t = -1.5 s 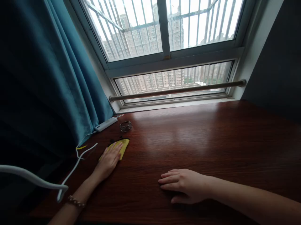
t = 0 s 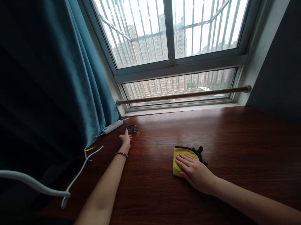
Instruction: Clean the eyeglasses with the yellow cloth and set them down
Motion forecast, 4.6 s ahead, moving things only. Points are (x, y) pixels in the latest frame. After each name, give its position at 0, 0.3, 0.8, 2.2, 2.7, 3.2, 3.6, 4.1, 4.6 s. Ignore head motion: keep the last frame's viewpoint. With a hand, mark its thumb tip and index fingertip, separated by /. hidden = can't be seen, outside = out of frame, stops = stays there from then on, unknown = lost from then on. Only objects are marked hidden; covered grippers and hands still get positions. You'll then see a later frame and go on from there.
yellow cloth with black trim: (185, 161) (184, 160) (196, 144) (191, 153) (193, 150) (192, 151) (192, 155) (192, 159) (193, 161)
small faceted glass dish: (132, 130) (132, 129) (148, 122) (190, 149) (183, 142) (184, 146) (187, 150) (185, 148) (185, 146)
left hand: (130, 128)/(132, 131) (131, 128)/(133, 131) (147, 123)/(150, 125) (189, 159)/(187, 140) (186, 152)/(180, 133) (188, 161)/(184, 137) (190, 166)/(186, 139) (190, 160)/(187, 138) (188, 153)/(187, 138)
right hand: (182, 172)/(175, 161) (181, 171)/(174, 161) (193, 149)/(189, 145) (192, 147)/(191, 148) (194, 142)/(194, 142) (190, 147)/(189, 141) (192, 148)/(193, 150) (191, 146)/(192, 149) (191, 145)/(191, 148)

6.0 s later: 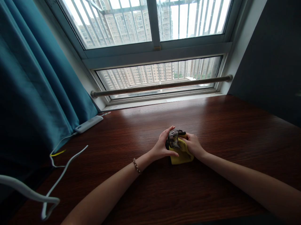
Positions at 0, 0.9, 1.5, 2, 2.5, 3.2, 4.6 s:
left hand: (177, 154)/(173, 127) (177, 150)/(171, 129) (175, 145)/(175, 134) (176, 150)/(172, 127) (177, 152)/(173, 128) (177, 153)/(174, 130) (174, 142)/(176, 134)

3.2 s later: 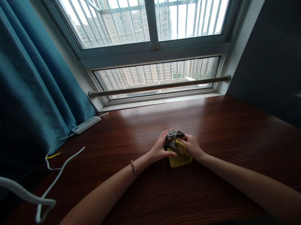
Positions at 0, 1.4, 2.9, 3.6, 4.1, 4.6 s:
yellow cloth with black trim: (179, 154) (179, 155) (179, 155) (179, 155) (176, 147) (176, 145)
small faceted glass dish: (173, 139) (172, 139) (171, 143) (169, 140) (167, 138) (165, 132)
left hand: (175, 154)/(173, 131) (172, 143)/(174, 135) (172, 149)/(174, 138) (173, 149)/(173, 137) (173, 151)/(166, 130) (168, 140)/(164, 128)
right hand: (177, 138)/(176, 141) (177, 137)/(176, 140) (177, 140)/(176, 143) (178, 137)/(180, 145) (179, 140)/(175, 137) (179, 143)/(175, 133)

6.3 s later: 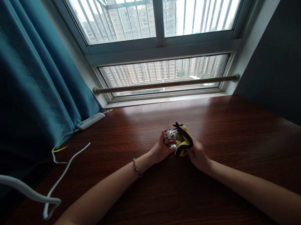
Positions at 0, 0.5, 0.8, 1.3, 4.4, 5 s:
small faceted glass dish: (171, 138) (168, 137) (172, 136) (166, 136) (165, 135) (161, 134)
left hand: (163, 129)/(176, 135) (163, 131)/(173, 133) (164, 129)/(178, 136) (162, 130)/(173, 132) (158, 130)/(172, 134) (156, 130)/(169, 132)
right hand: (186, 144)/(181, 132) (182, 148)/(176, 135) (186, 144)/(183, 129) (183, 149)/(174, 140) (190, 128)/(188, 121) (186, 149)/(175, 142)

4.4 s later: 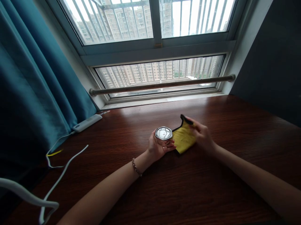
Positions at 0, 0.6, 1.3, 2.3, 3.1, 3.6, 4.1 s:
small faceted glass dish: (164, 135) (160, 134) (168, 137) (178, 135) (240, 108) stops
left hand: (157, 130)/(171, 134) (154, 130)/(168, 132) (160, 129)/(173, 133) (174, 137)/(174, 140) (181, 147)/(180, 147) (181, 156)/(182, 154) (180, 156)/(182, 153)
right hand: (189, 127)/(187, 121) (186, 148)/(174, 142) (178, 149)/(175, 136) (182, 133)/(180, 134) (246, 105)/(245, 108) unknown

